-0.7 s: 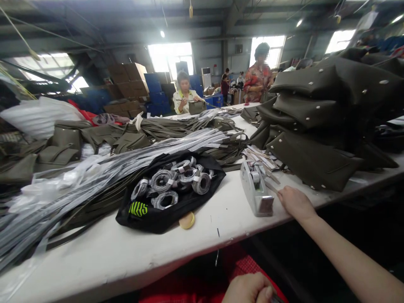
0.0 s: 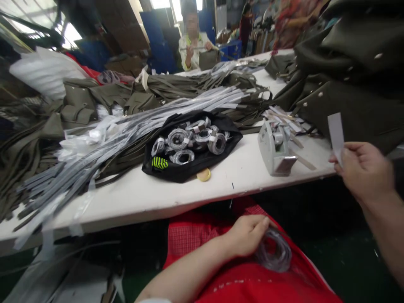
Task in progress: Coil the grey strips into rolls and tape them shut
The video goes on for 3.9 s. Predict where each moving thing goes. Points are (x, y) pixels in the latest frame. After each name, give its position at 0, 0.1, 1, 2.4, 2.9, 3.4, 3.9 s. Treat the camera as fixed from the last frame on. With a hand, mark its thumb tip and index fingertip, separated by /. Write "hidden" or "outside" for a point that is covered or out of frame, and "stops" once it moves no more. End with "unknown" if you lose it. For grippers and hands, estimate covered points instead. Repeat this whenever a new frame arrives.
grey strip roll: (273, 248) (272, 248) (270, 254) (279, 257) (284, 256) (264, 222) (266, 218)
white paper band: (336, 137) (299, 193) (276, 242) (274, 232) (284, 239) (269, 214) (265, 216)
left hand: (269, 219)/(278, 234) (262, 211)/(277, 231) (267, 230)/(275, 238) (276, 238)/(268, 230) (286, 251)/(278, 231) (272, 206)/(266, 208) (266, 206)/(259, 209)
right hand: (336, 155)/(327, 151) (317, 197)/(313, 202) (278, 239)/(286, 247) (272, 232)/(278, 236) (280, 236)/(289, 240) (280, 227)/(264, 210) (293, 149)/(286, 150)

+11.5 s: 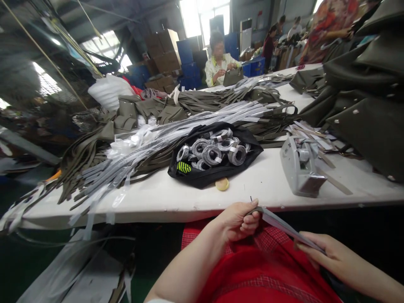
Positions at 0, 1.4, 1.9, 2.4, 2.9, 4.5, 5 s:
long grey strip: (281, 225) (260, 189) (271, 208) (281, 226) (282, 226) (282, 216) (284, 213)
left hand: (260, 202)/(255, 217) (261, 189)/(269, 181) unknown

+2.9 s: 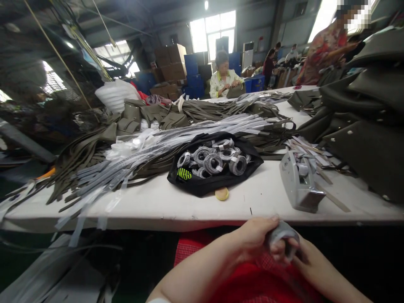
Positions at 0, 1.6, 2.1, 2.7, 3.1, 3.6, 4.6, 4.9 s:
long grey strip: (283, 242) (282, 230) (285, 227) (288, 274) (282, 250) (287, 291) (290, 274) (293, 272)
left hand: (278, 214)/(294, 248) (295, 238)/(283, 244) (270, 210)/(288, 224) (288, 250)/(284, 233) (272, 222)/(279, 227) (290, 259)/(289, 268) (288, 260)/(281, 271) (288, 256)/(285, 270)
right hand: (283, 245)/(275, 237) (309, 247)/(301, 246) (297, 232)/(279, 232) (289, 268)/(290, 268) (283, 248)/(277, 243) (282, 266)/(277, 274) (329, 194)/(329, 200) (345, 191)/(339, 193)

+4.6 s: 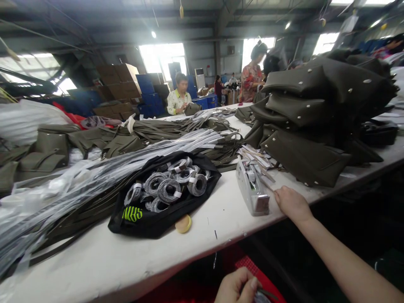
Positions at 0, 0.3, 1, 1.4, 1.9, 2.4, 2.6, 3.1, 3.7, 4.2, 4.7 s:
long grey strip: (262, 296) (262, 294) outside outside outside outside outside outside outside outside outside
white paper band: hidden hidden outside outside outside outside (267, 301) (258, 300) (257, 300) (257, 293) (260, 299)
left hand: (257, 281)/(255, 296) (254, 278)/(258, 293) (254, 282)/(260, 294) (253, 279)/(258, 292) (257, 282)/(260, 292) (260, 299)/outside outside outside outside (258, 300)/(251, 299) outside/(252, 292)
right hand: (276, 192)/(278, 197) (284, 187)/(282, 190) outside (285, 271)/(294, 275) (275, 284)/(280, 287) (252, 270)/(255, 275) (248, 259)/(254, 273) (250, 295)/outside (256, 287)/(257, 301) (255, 292)/(256, 302) (253, 296)/outside

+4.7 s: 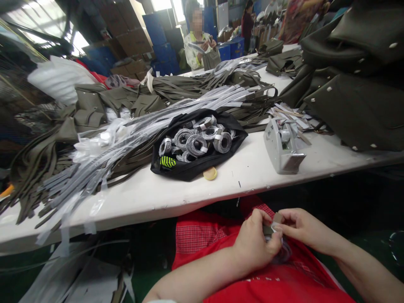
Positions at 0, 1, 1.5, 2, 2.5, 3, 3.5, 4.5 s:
long grey strip: (278, 244) (264, 216) (263, 218) (274, 218) (265, 209) (260, 209) (260, 205) (257, 195)
white paper band: (276, 229) (269, 204) (266, 211) (271, 216) (268, 206) (261, 204) (257, 200) (262, 197)
piece of clear tape: hidden hidden hidden (297, 155) (285, 190) (268, 207) (260, 203) (263, 198)
left hand: (277, 235)/(270, 224) (270, 199)/(269, 202) (266, 204)/(262, 206) (270, 211)/(265, 211) (270, 203)/(264, 202) (261, 200)/(257, 197) (260, 200)/(258, 196) (260, 204)/(249, 187)
right hand: (271, 226)/(278, 234) (276, 217)/(264, 199) (303, 147)/(295, 152) (302, 160)/(300, 164) (290, 189)/(290, 196) (269, 208)/(278, 221) (263, 207)/(263, 215) (265, 199)/(260, 199)

